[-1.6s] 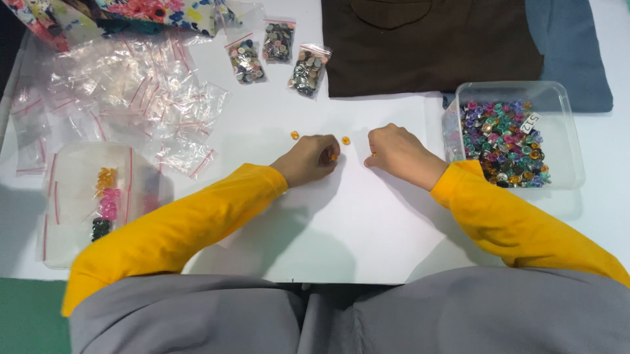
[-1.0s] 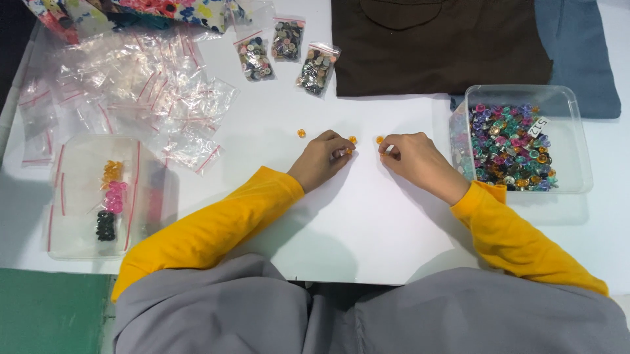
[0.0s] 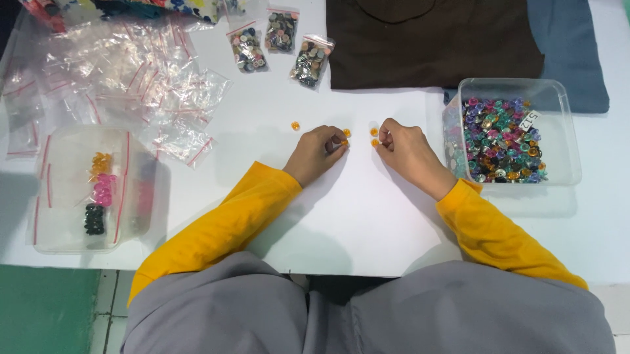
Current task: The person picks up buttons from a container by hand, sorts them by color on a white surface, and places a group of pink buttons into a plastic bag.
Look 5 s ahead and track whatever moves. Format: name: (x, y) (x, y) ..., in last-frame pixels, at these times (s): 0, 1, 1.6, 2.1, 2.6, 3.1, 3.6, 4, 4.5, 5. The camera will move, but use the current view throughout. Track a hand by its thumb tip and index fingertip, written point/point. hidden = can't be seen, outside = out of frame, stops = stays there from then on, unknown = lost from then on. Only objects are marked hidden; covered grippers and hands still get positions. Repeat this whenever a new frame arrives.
orange button: (375, 143) (389, 140) (389, 140) (389, 140) (389, 140) (389, 140) (389, 140) (389, 140) (389, 140) hidden
left hand: (344, 149)/(344, 140) (481, 149)/(489, 142) (480, 127)/(481, 126) (495, 127)/(519, 101) (498, 122)/(514, 112) (499, 124)/(501, 113) (496, 122)/(511, 115) (506, 125)/(518, 124) (391, 117)/(400, 112) (292, 146)/(297, 132)
right hand: (382, 147)/(383, 140) (496, 151)/(496, 115) (510, 138)/(495, 107) (519, 132)/(505, 117) (517, 129)/(496, 110) (508, 138)/(512, 116) (488, 154)/(495, 138) (517, 139)/(511, 129) (437, 130)/(433, 116) (326, 138)/(322, 132)

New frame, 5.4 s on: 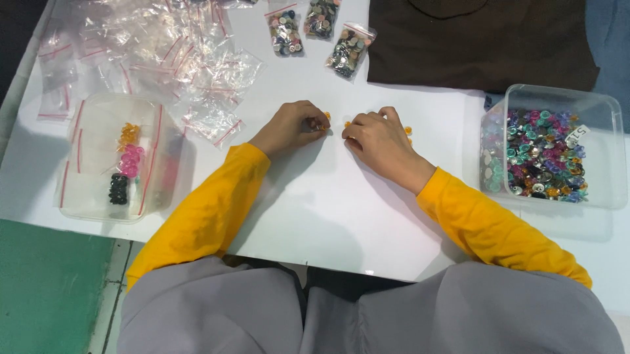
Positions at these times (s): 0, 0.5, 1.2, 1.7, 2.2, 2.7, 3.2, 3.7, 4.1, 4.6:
left hand: (322, 134)/(327, 125) (327, 139)/(327, 96) (327, 134)/(329, 121) (330, 137)/(331, 117) (327, 141)/(334, 123) (329, 141)/(334, 122) (510, 145)/(530, 123) (514, 140)/(514, 146) (485, 142)/(495, 122) (484, 126)/(499, 109)
right hand: (350, 142)/(347, 137) (363, 130)/(348, 118) (351, 142)/(344, 133) (358, 132)/(349, 123) (376, 138)/(371, 127) (382, 132)/(377, 120) (541, 124)/(547, 115) (541, 154)/(550, 123) (539, 143)/(524, 116) (517, 130)/(517, 114)

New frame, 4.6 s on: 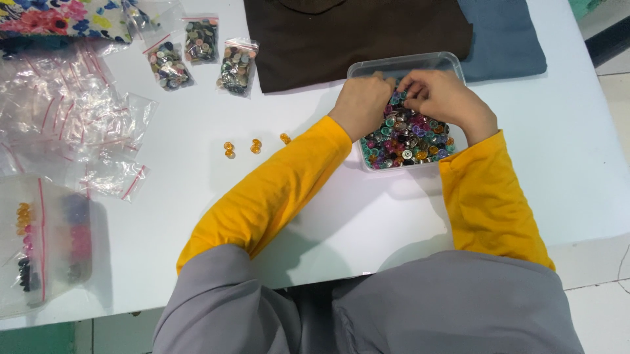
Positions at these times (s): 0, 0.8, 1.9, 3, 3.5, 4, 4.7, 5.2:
orange button: hidden hidden hidden (173, 148) (176, 162) (174, 170) (174, 170) hidden
orange button: hidden hidden hidden (221, 126) (195, 155) (184, 157) (173, 165) hidden
small clear zip bag: hidden hidden hidden hidden hidden (124, 124) (148, 128) (177, 126)
left hand: (377, 108)/(384, 90) (383, 102)/(384, 98) (389, 104)/(390, 97) (195, 146)/(196, 141) (200, 161)/(194, 151) (152, 150)/(138, 137) (112, 143)/(121, 128) (172, 126)/(167, 105)
right hand: (403, 106)/(400, 91) (395, 127)/(398, 116) (408, 116)/(401, 110) (226, 128)/(224, 127) (200, 155)/(190, 145) (192, 161)/(186, 158) (172, 159)/(171, 135) (155, 126)/(173, 106)

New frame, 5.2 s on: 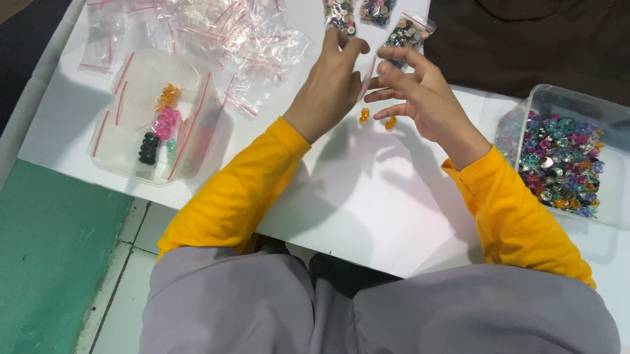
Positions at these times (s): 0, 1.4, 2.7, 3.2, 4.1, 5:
orange button: hidden hidden (378, 84) (380, 91) (377, 94) (340, 98)
orange button: hidden hidden (388, 81) (379, 79) (383, 74) (346, 98)
small clear zip bag: (356, 75) (315, 85) (350, 90) (354, 94) (360, 94) (348, 78)
left hand: (354, 73)/(365, 51) (338, 66)/(335, 66) (363, 91)/(363, 75) (368, 94)/(370, 83) (374, 87)/(361, 73) (357, 66)/(347, 59)
right hand: (382, 66)/(377, 54) (345, 124)/(328, 124) (382, 89)/(375, 78) (381, 79)/(378, 77) (385, 75)/(388, 71) (387, 81)/(377, 74)

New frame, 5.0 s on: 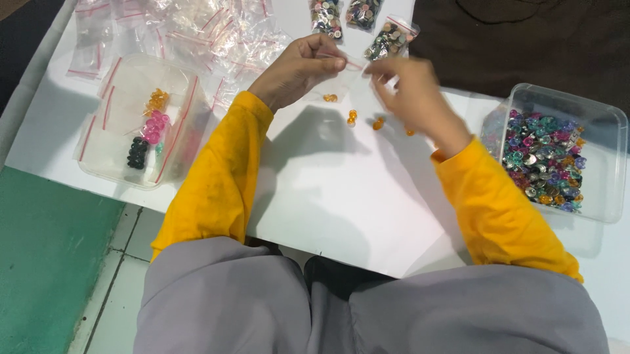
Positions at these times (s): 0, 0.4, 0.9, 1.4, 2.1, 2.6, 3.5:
orange button: (352, 114) (356, 97) (362, 72) hidden hidden hidden (376, 65)
orange button: (328, 98) (323, 99) (333, 106) (327, 113) (341, 113) (352, 69) hidden
orange button: (334, 98) (329, 99) (339, 106) (331, 116) (344, 117) (355, 75) hidden
small clear zip bag: (337, 79) (331, 81) (342, 89) (342, 97) (349, 98) (359, 61) (363, 73)
left hand: (344, 66)/(334, 60) (341, 74)/(327, 62) (354, 84)/(341, 72) (358, 75)/(347, 75) (370, 70)/(353, 69) (381, 94)/(366, 27) (381, 99)/(373, 50)
right hand: (375, 81)/(365, 75) (361, 113)/(349, 106) (362, 70)/(361, 67) (365, 88)/(366, 85) (367, 94)/(366, 94) (371, 72)/(377, 72) (387, 64)/(374, 48)

